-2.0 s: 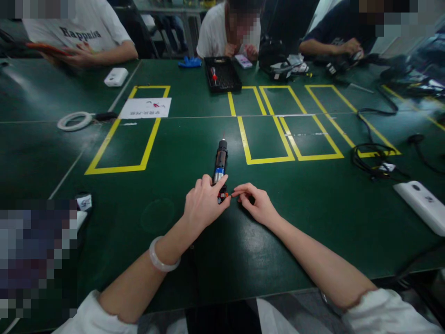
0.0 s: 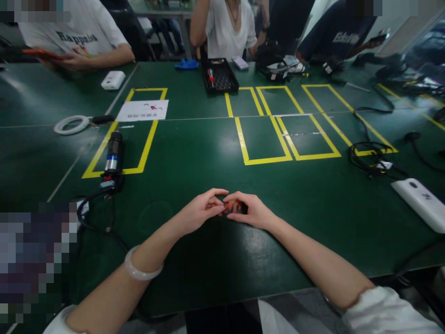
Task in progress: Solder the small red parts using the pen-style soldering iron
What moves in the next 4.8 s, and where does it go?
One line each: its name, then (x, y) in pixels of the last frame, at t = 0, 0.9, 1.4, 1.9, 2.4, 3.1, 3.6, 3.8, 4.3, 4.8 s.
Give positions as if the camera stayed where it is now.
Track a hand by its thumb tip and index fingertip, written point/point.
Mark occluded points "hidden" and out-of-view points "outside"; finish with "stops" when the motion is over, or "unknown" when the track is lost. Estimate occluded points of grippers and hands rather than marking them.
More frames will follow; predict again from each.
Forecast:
black and blue pen-style corded tool: (113, 158) (113, 158) (113, 158) (113, 158) (113, 158) (113, 158) (129, 162) (163, 165) (219, 173) (221, 174)
small red part: (228, 205) (226, 204) (225, 205) (227, 206) (227, 203) (228, 203) (226, 201) (229, 199) (232, 195) (232, 196)
left hand: (226, 209)/(229, 194) (226, 208)/(225, 205) (226, 210)/(222, 204) (225, 211)/(225, 205) (224, 204)/(225, 202) (148, 174)/(132, 157) (148, 187)/(135, 176) (179, 193)/(165, 176) (230, 207)/(221, 178) (234, 209)/(223, 178)
right hand: (228, 216)/(224, 204) (227, 210)/(227, 204) (229, 210)/(227, 204) (227, 213)/(227, 207) (229, 205)/(230, 204) (230, 208)/(226, 202) (228, 206)/(228, 201) (230, 203)/(229, 197) (235, 198)/(236, 196) (238, 196)/(232, 195)

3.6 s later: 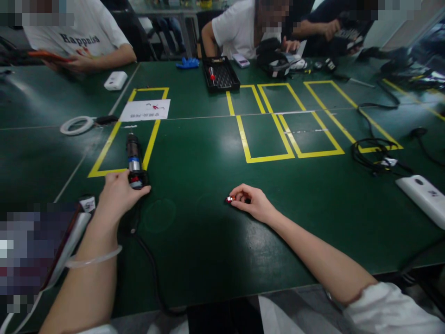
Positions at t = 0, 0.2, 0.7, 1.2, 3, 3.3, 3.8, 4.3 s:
black and blue pen-style corded tool: (134, 160) (168, 163) (223, 170) (225, 171) hidden (113, 158) stops
small red part: (229, 199) (232, 196) (235, 192) (235, 194) hidden (199, 177) (229, 202) (230, 199)
left hand: (153, 185)/(140, 174) (183, 190)/(169, 174) (233, 205)/(224, 176) (237, 206)/(226, 176) unknown
right hand: (232, 204)/(231, 198) (233, 201)/(232, 194) (238, 195)/(239, 194) (241, 193)/(235, 192) (241, 195)/(234, 197) (239, 196)/(234, 197) (231, 209)/(232, 203) (232, 204)/(233, 200)

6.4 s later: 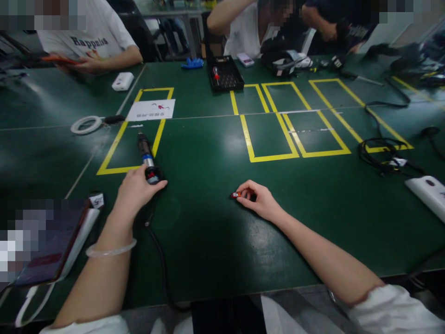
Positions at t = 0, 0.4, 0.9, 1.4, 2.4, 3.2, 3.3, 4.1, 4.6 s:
black and blue pen-style corded tool: (147, 157) (213, 162) (231, 167) (231, 166) (141, 156) (125, 155) stops
small red part: (236, 195) (239, 190) (239, 191) (239, 190) (140, 177) (180, 174) (190, 173) (235, 198) (234, 198)
left hand: (167, 181)/(152, 171) (224, 196)/(213, 172) (240, 203)/(231, 175) (242, 191)/(231, 169) (148, 176)/(133, 166) unknown
right hand: (239, 200)/(238, 195) (242, 194)/(242, 189) (244, 193)/(241, 190) (251, 189)/(244, 187) (248, 192)/(242, 192) (246, 191)/(240, 192) (246, 193)/(239, 191) (236, 203)/(234, 198) (236, 203)/(237, 196)

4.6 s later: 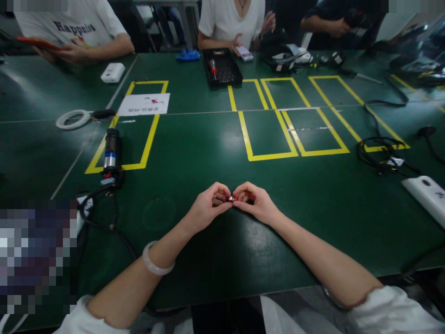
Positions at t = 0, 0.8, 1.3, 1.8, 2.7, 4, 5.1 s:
black and blue pen-style corded tool: (111, 154) (111, 154) (112, 155) (148, 159) (233, 166) (185, 158) (122, 150)
small red part: (232, 199) (234, 195) (234, 195) (233, 195) (238, 189) (185, 183) (126, 173)
left hand: (234, 204)/(230, 197) (211, 188)/(210, 176) (132, 183)/(111, 178) unknown
right hand: (233, 204)/(234, 197) (237, 200)/(237, 195) (237, 200)/(237, 194) (236, 200)/(236, 194) (241, 193)/(239, 190) stops

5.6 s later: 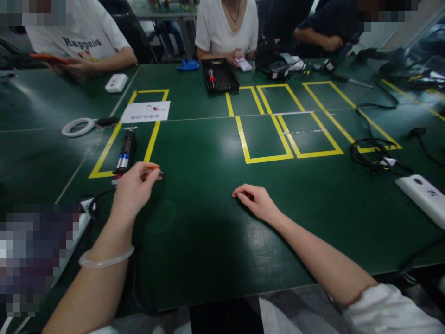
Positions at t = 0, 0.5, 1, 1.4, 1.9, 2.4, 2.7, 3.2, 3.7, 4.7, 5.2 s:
black and blue pen-style corded tool: (126, 154) (126, 154) (126, 154) (126, 154) (126, 154) (126, 154) (126, 154) (126, 154) (155, 159) (217, 168) (218, 170)
small red part: (156, 171) (228, 203) (231, 201) (228, 201) (227, 202) (228, 202) (228, 199) (228, 199) (229, 198) (234, 192) (229, 193)
left hand: (160, 172)/(158, 169) (228, 204)/(229, 198) (227, 201)/(228, 206) (228, 206)/(228, 204) (228, 208)/(226, 201) (228, 207)/(225, 201) (226, 202)/(226, 195) (153, 177)/(135, 159) unknown
right hand: (239, 195)/(234, 197) (230, 208)/(228, 202) (229, 206)/(230, 201) (229, 205)/(227, 202) (230, 207)/(229, 200) (230, 208)/(228, 202) (231, 205)/(229, 199) (231, 205)/(230, 199) (232, 203)/(231, 198) (237, 196)/(236, 192) (235, 198)/(230, 195)

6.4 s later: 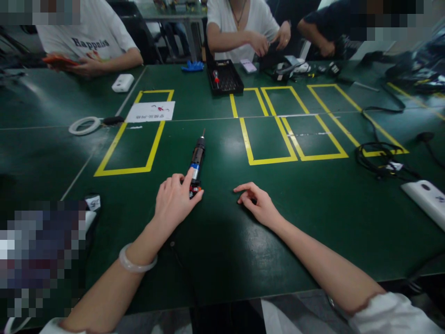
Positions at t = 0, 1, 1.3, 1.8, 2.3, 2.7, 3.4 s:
black and blue pen-style corded tool: (196, 164) (127, 154) stops
small red part: (197, 189) (130, 174) (130, 164) (233, 206) (233, 203) stops
left hand: (200, 190)/(193, 169) (138, 174)/(125, 173) (146, 168)/(138, 168) (233, 204)/(238, 190) (230, 198)/(231, 206) (232, 204)/(233, 203) (232, 204)/(231, 199)
right hand: (243, 198)/(236, 192) (241, 200)/(235, 194) (240, 201)/(233, 195) (232, 212)/(231, 205) (233, 209)/(233, 204) (233, 208)/(234, 199) (234, 206)/(234, 198)

